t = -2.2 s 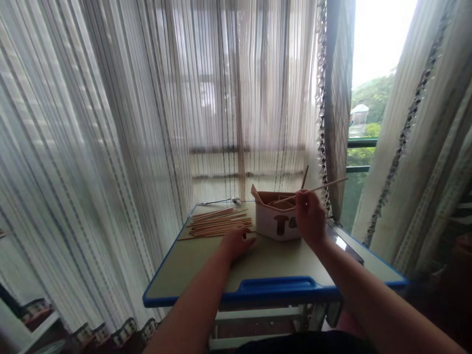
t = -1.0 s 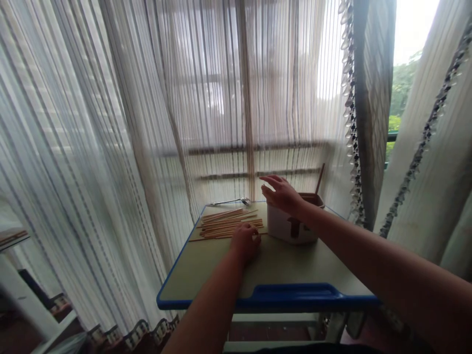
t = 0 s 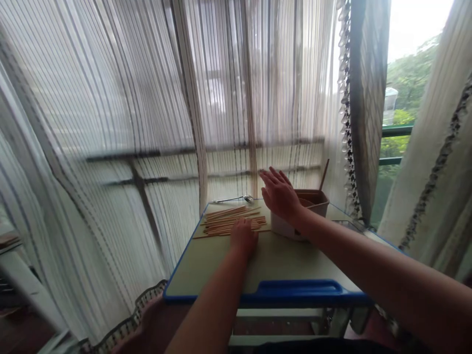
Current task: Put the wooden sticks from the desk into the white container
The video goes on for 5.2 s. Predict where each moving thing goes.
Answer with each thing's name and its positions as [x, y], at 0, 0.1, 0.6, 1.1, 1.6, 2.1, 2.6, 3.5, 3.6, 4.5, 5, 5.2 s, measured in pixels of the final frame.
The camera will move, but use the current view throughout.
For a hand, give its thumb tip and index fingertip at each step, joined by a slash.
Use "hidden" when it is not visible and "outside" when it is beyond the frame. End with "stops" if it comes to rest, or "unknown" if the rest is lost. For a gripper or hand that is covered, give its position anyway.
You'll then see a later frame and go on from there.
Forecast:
wooden stick: [243, 232] [243, 232] [244, 234] [249, 230] [257, 232] [273, 223] [284, 220] [298, 214] [301, 213] stops
left hand: [254, 231]/[253, 222] [254, 232]/[253, 229] [255, 232]/[255, 232] [258, 227]/[259, 227] [262, 228]/[263, 228] [263, 227]/[263, 230] [269, 231]/[269, 232] stops
right hand: [264, 190]/[259, 175] [268, 202]/[257, 189] [275, 232]/[274, 233] [275, 229]/[276, 238] [281, 223]/[277, 230] [292, 218]/[287, 224] [278, 225]/[274, 225] [280, 224]/[276, 225] [284, 222]/[279, 224] [276, 228]/[273, 229] stops

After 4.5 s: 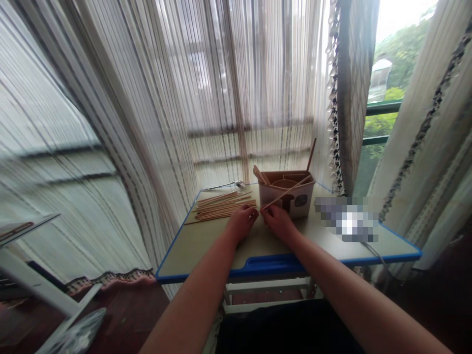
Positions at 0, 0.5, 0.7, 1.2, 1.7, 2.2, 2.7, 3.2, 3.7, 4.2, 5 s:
wooden stick: [286, 193] [287, 192] [288, 193] [285, 193] [311, 175] [287, 153] [272, 169] [270, 174] [270, 180] hidden hidden
left hand: [258, 214]/[259, 216] [256, 214]/[258, 215] [256, 215]/[257, 215] [256, 216]/[257, 216] [257, 220]/[256, 217] [254, 220]/[252, 218] [255, 220]/[251, 212] [255, 219]/[251, 214] [255, 218]/[250, 215] [247, 214]/[247, 210] [243, 214]/[244, 215]
right hand: [262, 210]/[261, 212] [264, 208]/[262, 212] [265, 208]/[263, 213] [264, 210]/[262, 213] [283, 192]/[280, 192] [273, 172]/[275, 175] [269, 173]/[272, 177] [268, 177]/[270, 179] [271, 179]/[272, 181] [274, 179]/[268, 174] [265, 221]/[259, 214]

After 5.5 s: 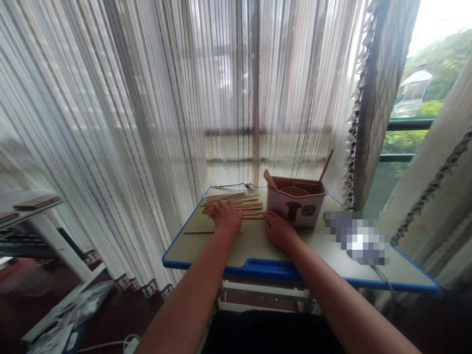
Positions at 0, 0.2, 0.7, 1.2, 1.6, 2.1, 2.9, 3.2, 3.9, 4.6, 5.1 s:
wooden stick: [212, 233] [210, 242] [235, 224] [239, 226] [241, 224] [240, 222] [249, 221] [263, 217] [277, 216] stops
left hand: [241, 213]/[229, 205] [237, 232]/[220, 223] [231, 220]/[231, 207] [235, 223]/[238, 224] [238, 222]/[238, 221] [232, 220]/[233, 220] [243, 219]/[242, 220] [255, 232]/[251, 231] [249, 229]/[250, 230] [248, 230]/[247, 230] [248, 230]/[245, 230]
right hand: [269, 224]/[263, 216] [267, 223]/[262, 218] [267, 224]/[261, 220] [263, 227]/[260, 226] [265, 223]/[263, 223] [265, 223]/[263, 224] [264, 222]/[261, 224] [261, 223]/[259, 225] [267, 217]/[265, 219] [272, 214]/[270, 220] [276, 214]/[274, 221]

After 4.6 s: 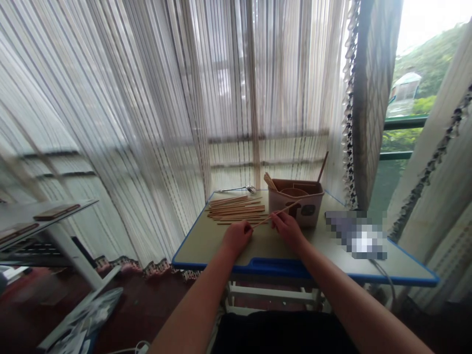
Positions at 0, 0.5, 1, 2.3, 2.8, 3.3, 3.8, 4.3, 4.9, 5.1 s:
wooden stick: [275, 215] [274, 215] [274, 214] [294, 208] [307, 167] [281, 172] [278, 180] [273, 183] hidden hidden
left hand: [251, 230]/[250, 231] [251, 230]/[249, 230] [251, 231]/[250, 231] [262, 213]/[262, 206] [265, 216]/[263, 210] [263, 218]/[262, 209] [262, 219]/[262, 212] [260, 217]/[260, 215] stops
right hand: [273, 214]/[271, 221] [276, 214]/[275, 221] [277, 213]/[277, 223] [292, 210]/[288, 211] [302, 174]/[297, 179] [279, 173]/[281, 178] [275, 177]/[279, 181] [275, 186]/[275, 188] [260, 188]/[265, 175] [263, 191]/[267, 176]

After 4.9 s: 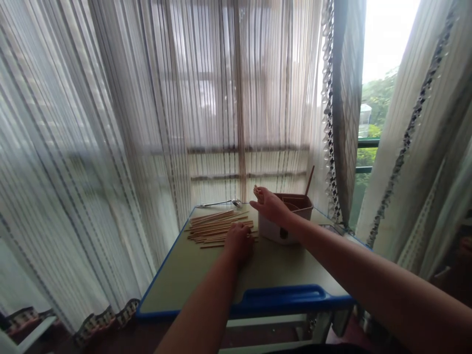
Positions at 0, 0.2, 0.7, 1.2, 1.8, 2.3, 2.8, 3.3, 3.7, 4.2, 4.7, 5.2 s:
wooden stick: [227, 246] [227, 246] [227, 246] [227, 246] [227, 246] [227, 246] [229, 244] [229, 244] [229, 244] [233, 243] [235, 243] [237, 243]
right hand: [252, 203]/[256, 190] [255, 207]/[258, 190] [248, 204]/[258, 186] [253, 190]/[257, 191] [253, 194]/[256, 190] [249, 201]/[257, 179] [263, 233]/[259, 225] [261, 245]/[262, 245] [262, 245]/[263, 246] [263, 246]/[263, 245] [263, 247]/[263, 245] [264, 246]/[266, 249]

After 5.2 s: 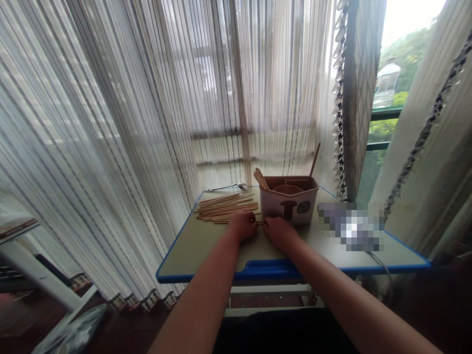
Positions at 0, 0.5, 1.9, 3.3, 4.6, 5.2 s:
wooden stick: [241, 222] [256, 210] [273, 206] [290, 203] [273, 223] [268, 222]
left hand: [254, 223]/[255, 221] [242, 212]/[244, 210] [241, 211]/[243, 210] [245, 209]/[248, 210] [238, 204]/[240, 196] [240, 205]/[239, 194]
right hand: [265, 224]/[268, 227] [280, 208]/[277, 206] [292, 205]/[289, 202] [300, 203]/[300, 201] [283, 212]/[282, 210] [273, 220]/[276, 225]

